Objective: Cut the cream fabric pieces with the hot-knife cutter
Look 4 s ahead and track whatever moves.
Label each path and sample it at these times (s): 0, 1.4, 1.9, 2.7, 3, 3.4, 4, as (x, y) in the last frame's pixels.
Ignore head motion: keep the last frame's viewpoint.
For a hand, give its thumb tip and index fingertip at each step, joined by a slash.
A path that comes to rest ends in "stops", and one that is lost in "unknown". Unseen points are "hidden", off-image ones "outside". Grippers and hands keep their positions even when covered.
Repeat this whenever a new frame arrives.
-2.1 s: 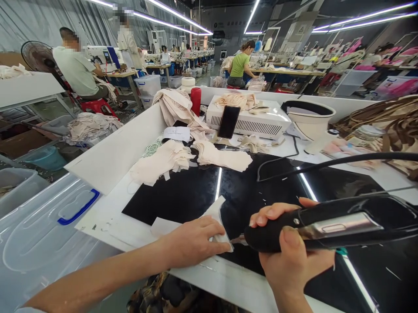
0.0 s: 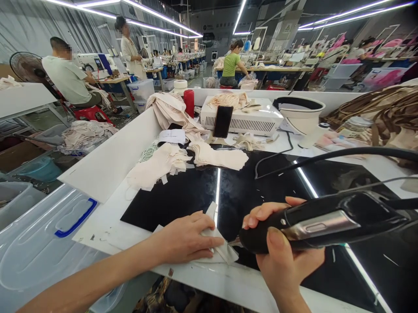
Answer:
black hot-knife cutter: (320, 224) (298, 204) (295, 206) (279, 192) (278, 192) (275, 191) (270, 190)
cream fabric piece: (210, 239) (210, 246) (208, 246) stops
left hand: (214, 255)/(222, 242) (217, 247)/(215, 235) (210, 237)/(212, 236) (206, 243)/(211, 238) (206, 244)/(211, 238) (205, 243)/(211, 238) (203, 243)/(208, 237)
right hand: (265, 222)/(288, 201) (247, 205)/(271, 189) (248, 206)/(271, 191) (242, 193)/(261, 179) (240, 193)/(258, 180) (236, 195)/(255, 181) (232, 194)/(252, 181)

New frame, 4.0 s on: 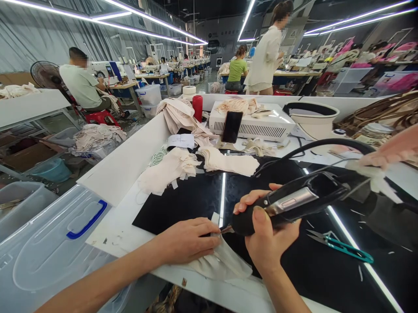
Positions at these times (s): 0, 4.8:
black hot-knife cutter: (293, 200) outside
cream fabric piece: (218, 256) (240, 273)
left hand: (216, 251)/(220, 245) (262, 300)/(265, 294)

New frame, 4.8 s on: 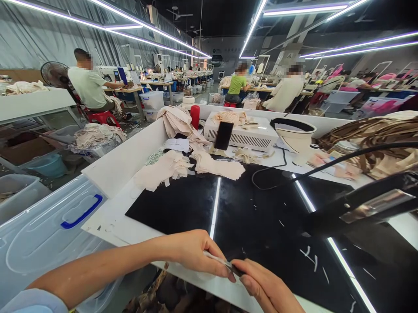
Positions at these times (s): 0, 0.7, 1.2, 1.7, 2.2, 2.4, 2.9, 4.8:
cream fabric piece: (216, 259) (214, 261) (212, 256) (212, 257) (212, 257) (212, 257) (211, 259) (210, 266)
left hand: (230, 279)/(235, 278) (228, 281)/(232, 280) (226, 275)/(224, 271) (224, 273)/(225, 271) (222, 273)/(225, 272) (222, 273)/(225, 273) (223, 274)/(224, 276) (217, 278)/(220, 278)

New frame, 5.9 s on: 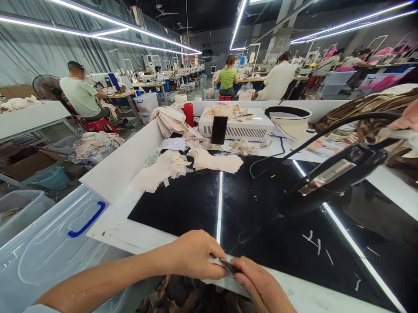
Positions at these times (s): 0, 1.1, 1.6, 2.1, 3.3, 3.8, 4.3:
cream fabric piece: (217, 262) hidden (206, 206) (206, 192) (215, 162) stops
cream fabric piece: (161, 170) (161, 170) (161, 170) (161, 170) (161, 170) (163, 173) (189, 204)

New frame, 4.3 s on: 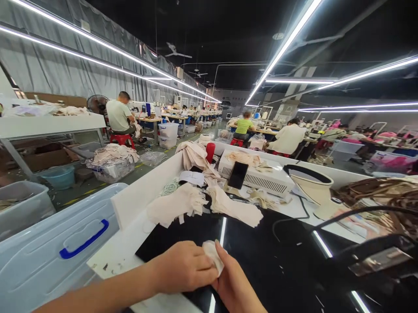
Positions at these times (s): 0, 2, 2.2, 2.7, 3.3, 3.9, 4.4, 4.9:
black hot-knife cutter: (379, 265) (379, 265) (379, 265) (379, 265) (387, 285) (340, 257) (334, 257) (334, 258)
cream fabric piece: (212, 256) (236, 294) (252, 304) (240, 309) (234, 309) (230, 309) (228, 309) (226, 307)
left hand: (213, 273)/(213, 276) (230, 257)/(234, 261) (235, 287)/(236, 293) outside (254, 310)/outside (252, 308)/outside (249, 308)/outside (247, 306)/outside

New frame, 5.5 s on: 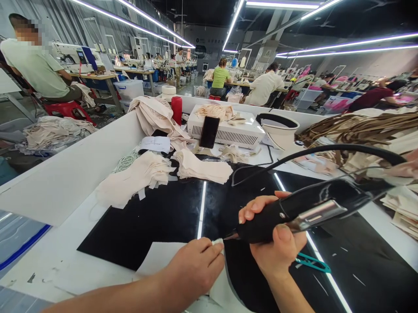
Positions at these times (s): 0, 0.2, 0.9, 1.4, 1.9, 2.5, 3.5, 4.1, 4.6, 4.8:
black hot-knife cutter: (304, 211) (294, 212) (293, 211) (290, 209) (288, 213) (318, 214) (365, 275) (350, 263) (344, 261) (360, 271)
cream fabric piece: (188, 271) (188, 272) (189, 273) (188, 272) (188, 272) (193, 258) (179, 253) stops
left hand: (214, 255)/(217, 263) (216, 255)/(218, 261) (215, 254)/(218, 260) (214, 254)/(218, 258) (217, 254)/(220, 258) (202, 242)/(212, 247) (234, 283)/(233, 281) (234, 283)/(230, 279) stops
right hand: (276, 221)/(275, 196) (270, 223)/(270, 197) (265, 219)/(269, 197) (262, 218)/(267, 197) (263, 227)/(265, 198) (283, 226)/(286, 200) (326, 288)/(321, 243) (320, 279)/(317, 236) (307, 268)/(307, 234) (319, 276)/(316, 238)

